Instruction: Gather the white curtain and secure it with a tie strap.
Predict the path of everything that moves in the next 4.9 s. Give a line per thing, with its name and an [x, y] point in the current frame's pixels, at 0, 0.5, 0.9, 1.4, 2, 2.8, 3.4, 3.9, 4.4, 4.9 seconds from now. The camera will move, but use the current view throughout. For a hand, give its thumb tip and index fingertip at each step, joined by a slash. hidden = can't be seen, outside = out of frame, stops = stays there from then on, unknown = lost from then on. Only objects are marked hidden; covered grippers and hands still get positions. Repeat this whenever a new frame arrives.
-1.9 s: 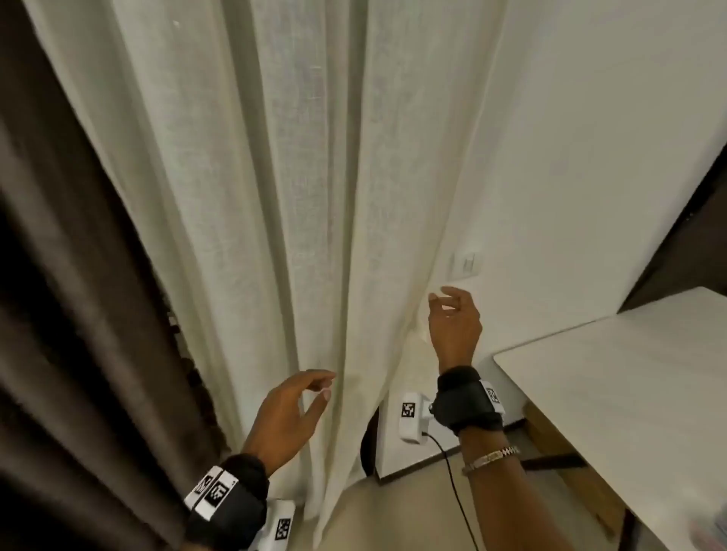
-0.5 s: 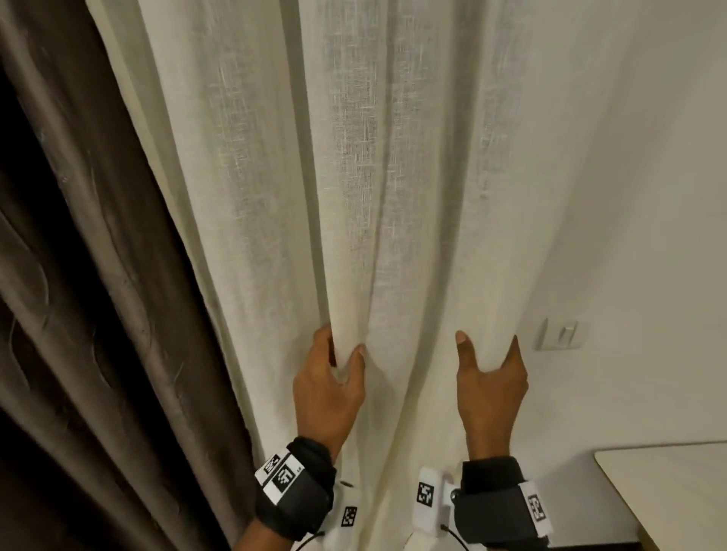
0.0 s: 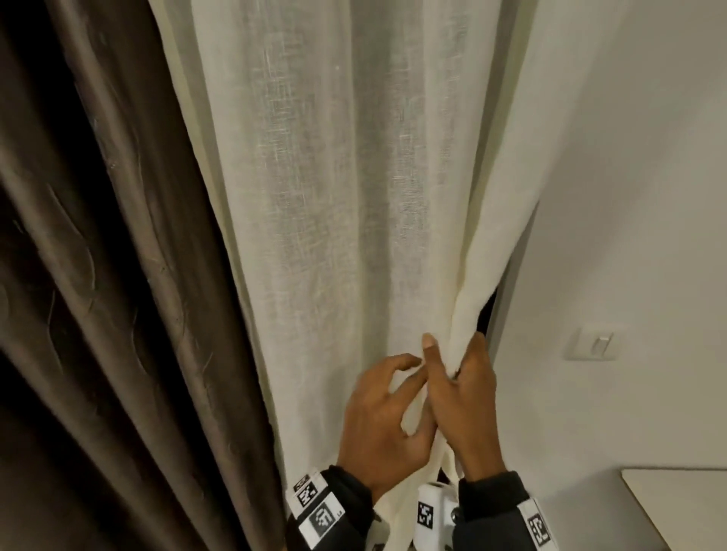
white sheer curtain: [363, 227] [369, 197] [372, 219] [395, 230] [396, 288] [399, 302] [386, 299] [408, 304] [410, 295] [421, 290]
white fabric tie strap: hidden hidden hidden hidden [426, 495] [460, 400] [411, 428] [383, 408] [356, 478] [406, 496]
left hand: [432, 400]/[430, 368] [372, 370]/[367, 344] [325, 342]/[300, 318] [418, 362]/[398, 329] [415, 387]/[400, 374] [417, 441]/[404, 409] [400, 420]/[398, 412] [408, 439]/[398, 423] [360, 475]/[377, 476] [386, 513]/[434, 478]
right hand: [430, 336]/[439, 327] [399, 331]/[405, 304] [428, 318]/[429, 305] [359, 371]/[359, 353] [397, 489]/[399, 474] [443, 409]/[450, 398] [407, 442]/[396, 390] [386, 402]/[395, 390] [391, 372]/[396, 368] [401, 361]/[410, 358]

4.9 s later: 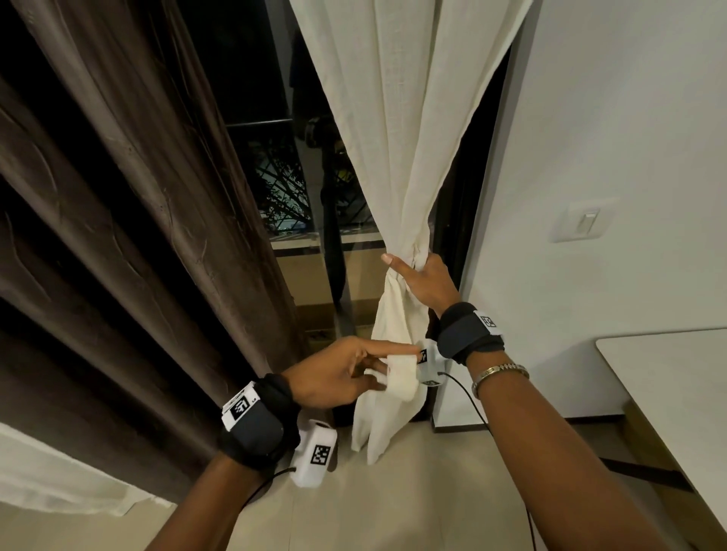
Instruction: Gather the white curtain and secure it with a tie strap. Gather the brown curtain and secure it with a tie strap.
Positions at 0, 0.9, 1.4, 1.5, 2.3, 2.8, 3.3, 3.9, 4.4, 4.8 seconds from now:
white sheer curtain: [403, 182] [388, 177] [387, 182] [387, 178] [382, 145] [380, 160] stops
white fabric tie strap: [398, 369] [385, 308] [384, 306] stops
brown satin curtain: [136, 250] [136, 250] [136, 250] [136, 250] [136, 250] [136, 250] outside outside outside outside
left hand: [378, 381]/[420, 348] [392, 317]/[391, 326] [388, 315]/[377, 314] [395, 322]/[378, 326] [282, 210]/[282, 218] [300, 253]/[299, 248] [134, 286]/[74, 279] [138, 324]/[141, 304] [116, 308]/[89, 276] [41, 304]/[43, 285]
right hand: [387, 256]/[397, 254] [377, 285]/[365, 281] [378, 293]/[365, 287] [376, 296]/[363, 294] [521, 181]/[503, 209] [386, 224]/[384, 273] [197, 261]/[232, 249] [131, 276]/[157, 267] [116, 287]/[128, 275] [111, 257]/[123, 266]

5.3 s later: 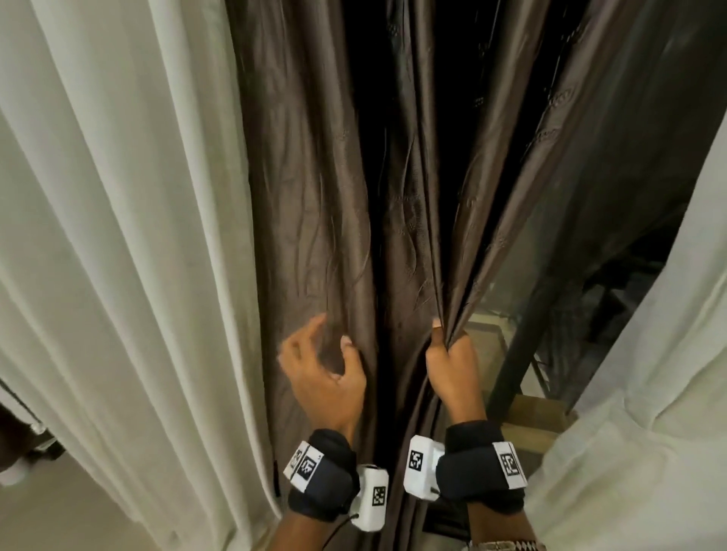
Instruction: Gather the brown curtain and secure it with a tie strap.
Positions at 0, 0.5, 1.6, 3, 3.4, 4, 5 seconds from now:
brown satin curtain: [392, 227] [417, 201] [453, 133] outside [465, 13] outside outside
brown tie strap with white ends: hidden [299, 186] [299, 186] hidden [330, 189] [348, 170] [399, 174]
left hand: [349, 337]/[326, 316] [366, 349]/[350, 321] [400, 329]/[416, 317] [453, 236]/[445, 197] [445, 217]/[394, 156] [439, 202]/[386, 118] [405, 177]/[404, 139]
right hand: [437, 322]/[432, 346] [426, 324]/[420, 332] [404, 303]/[403, 321] unknown

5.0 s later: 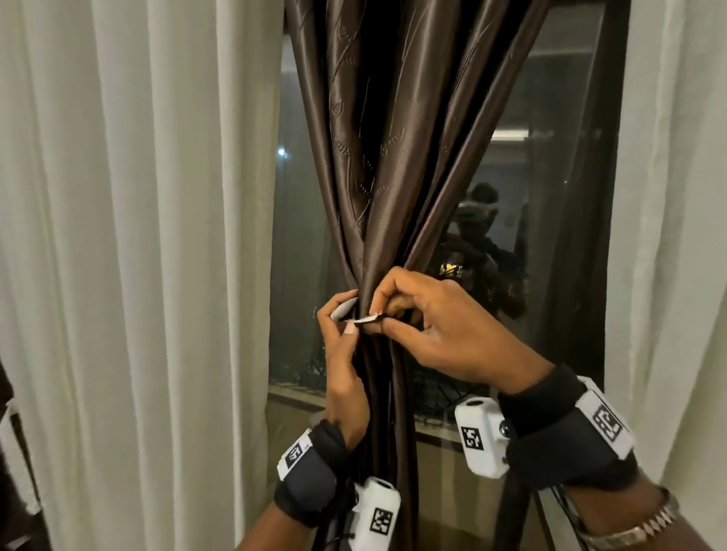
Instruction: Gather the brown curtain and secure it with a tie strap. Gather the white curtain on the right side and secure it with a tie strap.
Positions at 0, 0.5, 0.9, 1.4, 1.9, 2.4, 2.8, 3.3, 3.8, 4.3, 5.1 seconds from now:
brown satin curtain: [386, 204] [382, 216] [382, 216] [382, 216] [382, 216] [378, 217] [392, 193] [210, 404] stops
brown tie strap with white ends: [363, 316] [356, 312] [361, 319] [368, 314] [378, 314] [388, 305] [388, 305] [388, 305] [388, 305] hidden hidden
white sheer curtain: [159, 261] [159, 261] [159, 261] [159, 261] [159, 261] [159, 261] [159, 261] [159, 261] [159, 261] [93, 286] [93, 293]
left hand: [351, 326]/[356, 299] [359, 316]/[364, 312] [338, 327]/[360, 305] [349, 332]/[374, 311] [353, 327]/[379, 314] [352, 262]/[352, 254] [319, 231]/[320, 247] [275, 313]/[276, 301] [180, 388]/[136, 356] [188, 430]/[191, 423] [184, 429]/[197, 406]
right hand: [377, 323]/[374, 312] [365, 319]/[364, 307] [375, 336]/[373, 325] [380, 326]/[377, 313] [377, 322]/[374, 306] [420, 248]/[430, 247] [469, 223]/[479, 253] [391, 285]/[400, 284] [194, 380]/[270, 344] [184, 394]/[207, 401] [164, 390]/[197, 380]

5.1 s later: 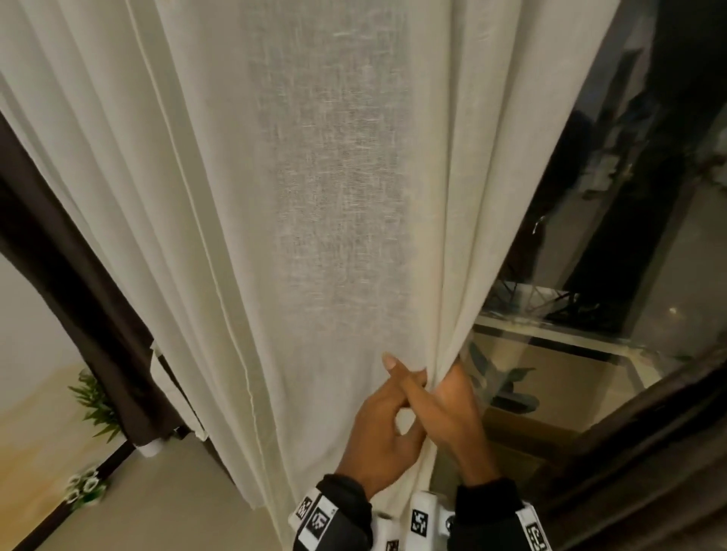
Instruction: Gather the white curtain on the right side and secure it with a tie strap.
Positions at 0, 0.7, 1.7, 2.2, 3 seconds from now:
white sheer curtain: [369, 239] [336, 216] [353, 255] [346, 267] [349, 275]
white fabric tie strap: hidden hidden [409, 446] [406, 467] [408, 436]
left hand: [425, 406]/[428, 373] [381, 374]/[390, 355] [365, 376]/[360, 354] [348, 381]/[347, 365] [373, 413]/[368, 385]
right hand: [392, 359]/[416, 337] [360, 342]/[382, 338] [404, 418]/[419, 393] [401, 440]/[405, 428] [398, 393]/[391, 392]

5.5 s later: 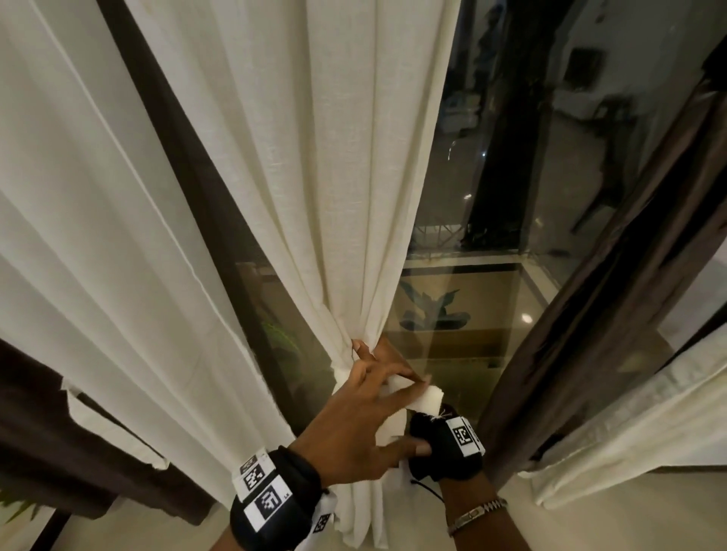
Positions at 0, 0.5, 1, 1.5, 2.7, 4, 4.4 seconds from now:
white sheer curtain: hidden hidden [315, 221] [315, 221] [328, 175] [346, 162] [346, 162]
white fabric tie strap: [418, 396] [370, 341] [351, 345] stops
left hand: [426, 437]/[435, 382] [366, 328]/[378, 324] [348, 335]/[361, 331] [356, 346]/[361, 338] [284, 208]/[256, 186] [143, 327]/[125, 326] [151, 350]/[119, 330]

